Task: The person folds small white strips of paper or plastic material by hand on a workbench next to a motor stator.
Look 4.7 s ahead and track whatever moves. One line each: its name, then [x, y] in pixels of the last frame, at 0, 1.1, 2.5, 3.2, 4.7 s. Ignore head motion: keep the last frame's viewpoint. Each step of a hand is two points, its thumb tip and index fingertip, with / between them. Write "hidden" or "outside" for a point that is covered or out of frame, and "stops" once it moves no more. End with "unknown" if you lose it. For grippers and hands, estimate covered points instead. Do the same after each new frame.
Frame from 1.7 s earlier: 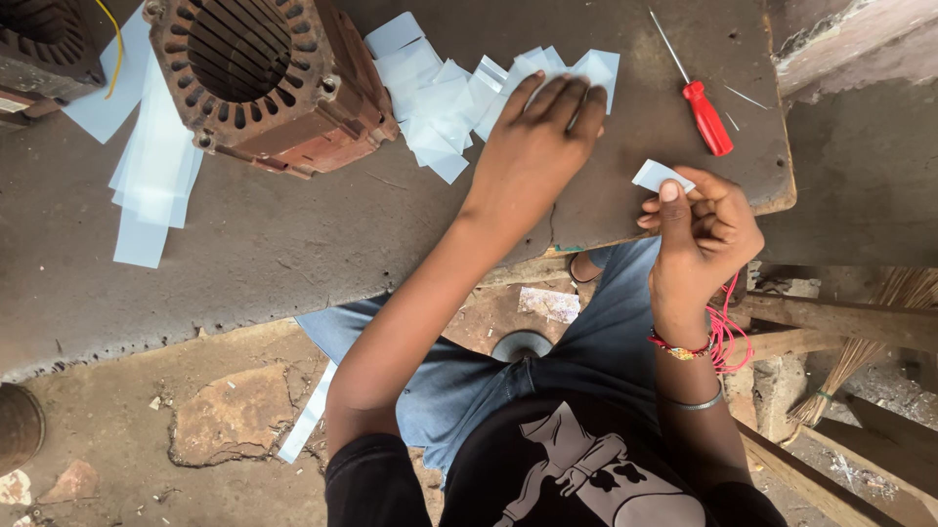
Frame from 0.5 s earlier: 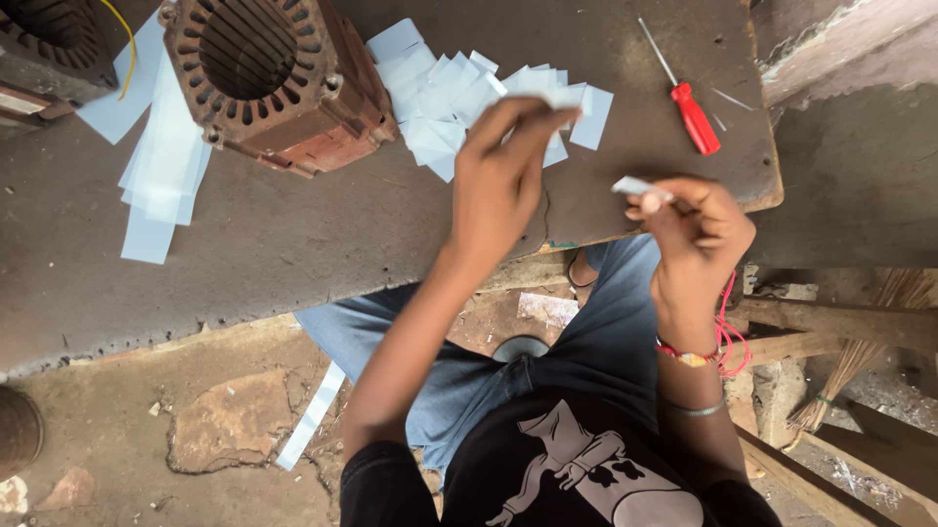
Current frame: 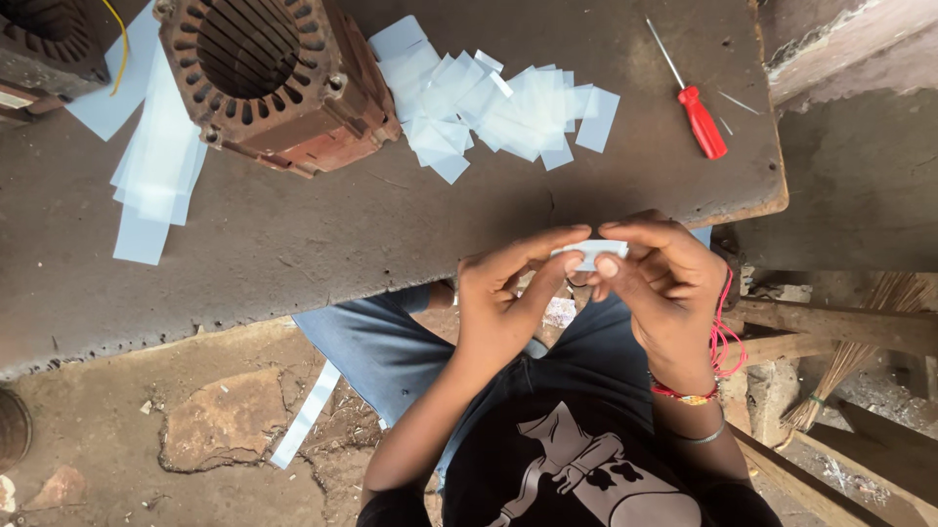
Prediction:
small white folded strip: [598, 253] [592, 267] [581, 288] [571, 244] [671, 175]
translucent white strip: [585, 255] [586, 268] [576, 288] [562, 245] [467, 162]
translucent white strip: [596, 120] [596, 120] [596, 120] [596, 120] [614, 154]
left hand: [572, 263]/[576, 229] [554, 277]/[554, 255] [545, 294]/[544, 277] [531, 254]/[527, 233] [618, 262]/[618, 186]
right hand: [602, 260]/[610, 234] [597, 269]/[601, 244] [616, 274]/[578, 265] [575, 251]/[579, 229] [675, 179]/[687, 176]

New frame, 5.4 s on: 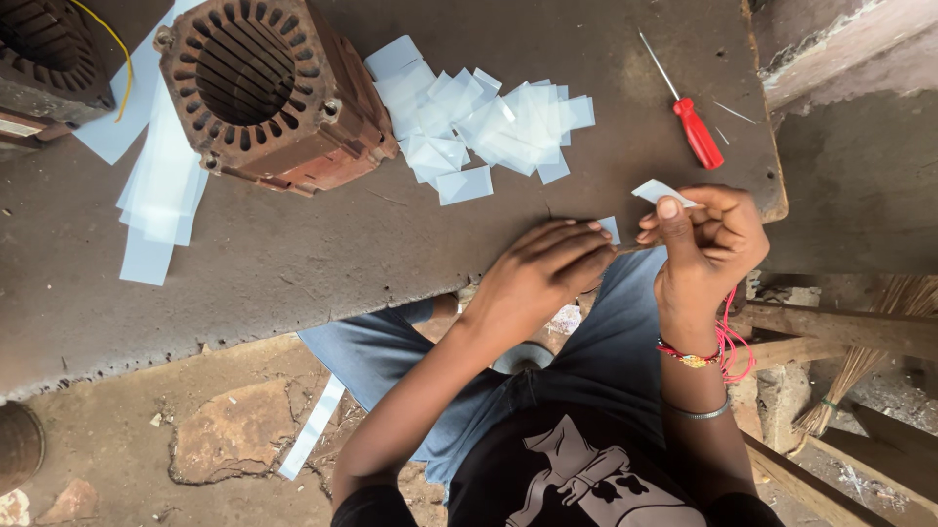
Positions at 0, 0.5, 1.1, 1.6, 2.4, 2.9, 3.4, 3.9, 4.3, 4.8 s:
small white folded strip: [663, 195] [606, 257] [588, 271] [578, 280] [589, 295] [580, 288] [566, 242] [605, 207] [634, 181] [632, 186]
translucent white strip: [605, 231] [584, 259] [580, 273] [572, 281] [582, 297] [573, 291] [548, 244] [544, 198] hidden hidden
left hand: [588, 276]/[610, 247] [579, 272]/[577, 231] [559, 282]/[559, 254] [551, 286]/[556, 257] [557, 307]/[553, 290] [555, 299]/[551, 288] [523, 250]/[511, 239] [512, 203]/[506, 194] [564, 159]/[536, 101] [570, 142]/[555, 132]
right hand: [669, 198]/[683, 199] [607, 265]/[620, 234] [596, 273]/[606, 248] [599, 277]/[599, 269] [602, 297]/[591, 281] [594, 292]/[585, 280] [598, 243]/[602, 227] [612, 206]/[621, 187] [641, 181]/[652, 170] [636, 184]/[646, 172]

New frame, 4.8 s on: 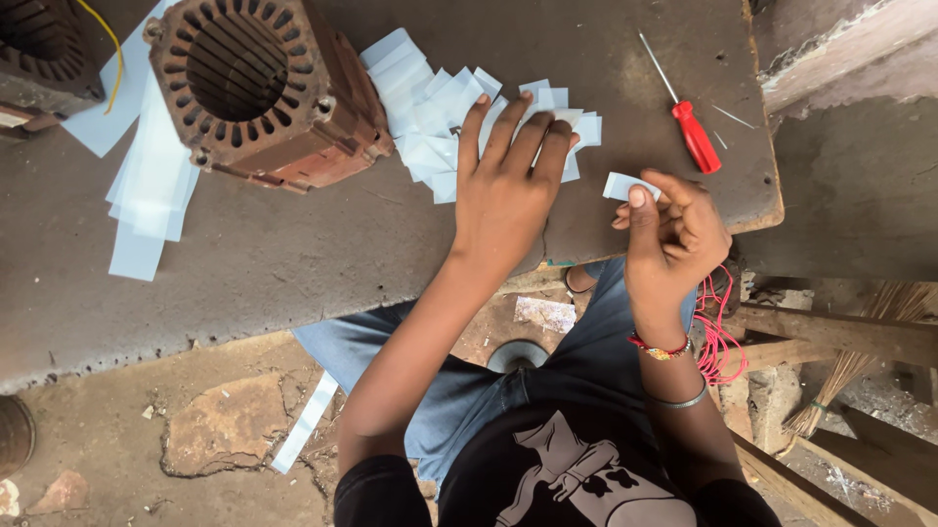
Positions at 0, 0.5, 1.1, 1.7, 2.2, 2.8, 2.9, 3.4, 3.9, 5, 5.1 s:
small white folded strip: [632, 189] [617, 205] [607, 230] [598, 268] [598, 273] [597, 302] [596, 306] [583, 295] [584, 288] [627, 204] [626, 210]
translucent white strip: hidden [573, 145] [595, 233] [589, 269] [593, 274] [590, 302] [589, 306] [579, 295] [577, 291] hidden hidden
left hand: [571, 144]/[555, 133] [554, 150]/[552, 130] [569, 242]/[577, 214] [561, 278]/[565, 247] [554, 285]/[562, 258] [563, 309]/[565, 288] [565, 313]/[567, 291] [551, 297]/[548, 281] [557, 299]/[555, 289] [536, 182]/[534, 169] [526, 179]/[527, 172]
right hand: [636, 187]/[646, 175] [624, 208]/[631, 202] [613, 233]/[630, 206] [607, 266]/[611, 245] [597, 278]/[605, 250] [602, 300]/[607, 293] [600, 306]/[603, 297] [615, 297]/[590, 282] [587, 292]/[587, 284] [634, 209]/[645, 191] [633, 212]/[643, 198]

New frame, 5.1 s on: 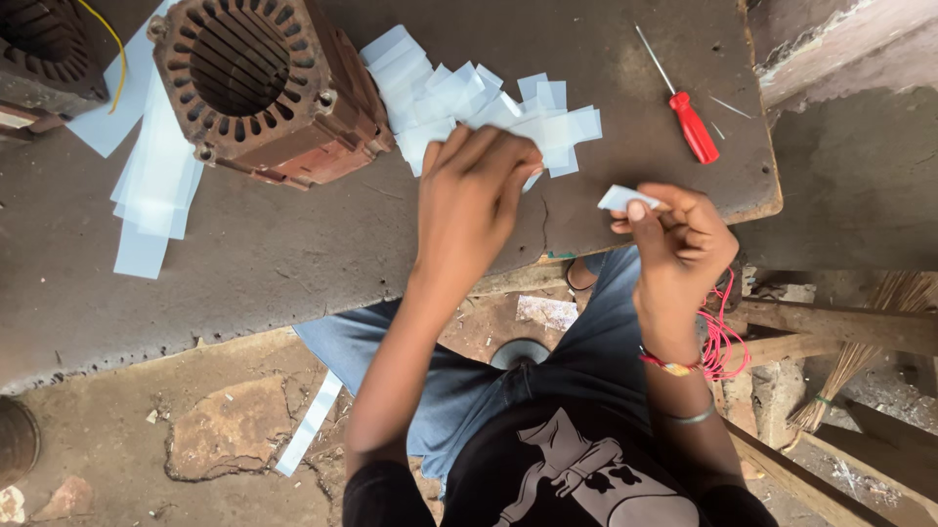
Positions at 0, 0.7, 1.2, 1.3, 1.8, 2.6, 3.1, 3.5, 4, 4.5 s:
small white folded strip: [627, 199] [593, 266] [594, 274] [592, 279] [584, 310] [583, 286] [603, 219] [647, 174] [641, 181] [588, 259]
translucent white strip: [532, 176] [581, 268] [585, 274] [581, 279] [576, 310] [575, 289] hidden hidden hidden hidden
left hand: [527, 170]/[527, 163] [556, 272]/[559, 248] [552, 278]/[555, 261] [554, 286]/[557, 263] [556, 316]/[559, 293] [557, 305]/[553, 291] [524, 232]/[517, 215] [466, 132]/[463, 112] [527, 144]/[524, 120] [565, 257]/[576, 233]
right hand: [634, 201]/[644, 187] [595, 268]/[602, 243] [592, 280]/[595, 252] [592, 281]/[592, 270] [597, 302]/[597, 293] [591, 288]/[590, 292] [611, 217]/[614, 201] [654, 178]/[657, 157] [650, 178]/[651, 161] [587, 258]/[597, 239]

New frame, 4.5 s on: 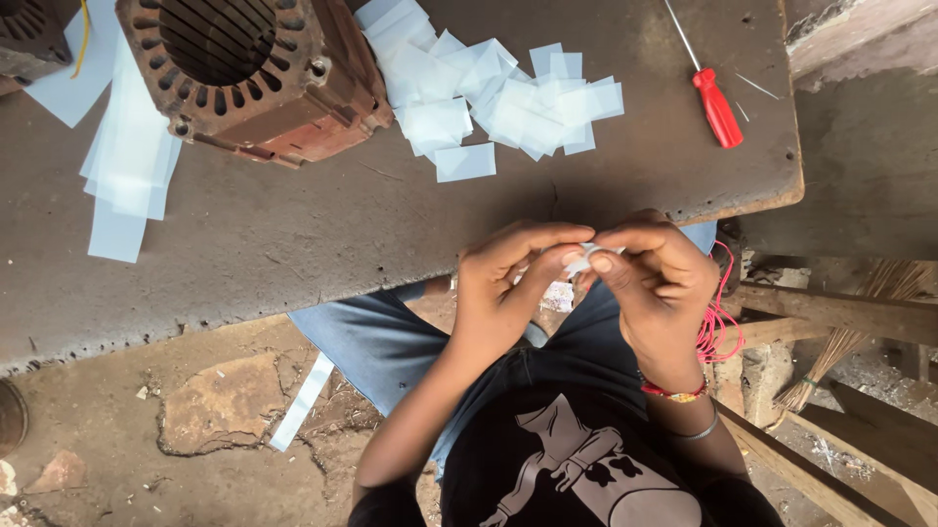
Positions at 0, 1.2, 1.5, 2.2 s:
small white folded strip: [595, 255] [598, 277] [593, 280] [591, 293]
translucent white strip: [579, 262] [591, 279] [584, 281] [585, 295]
left hand: [572, 252]/[584, 228] [557, 285]/[564, 259] [561, 290]/[565, 253] [558, 297]/[553, 283]
right hand: [594, 253]/[605, 234] [602, 278]/[600, 256] [605, 276]/[604, 264] [606, 299]/[588, 273]

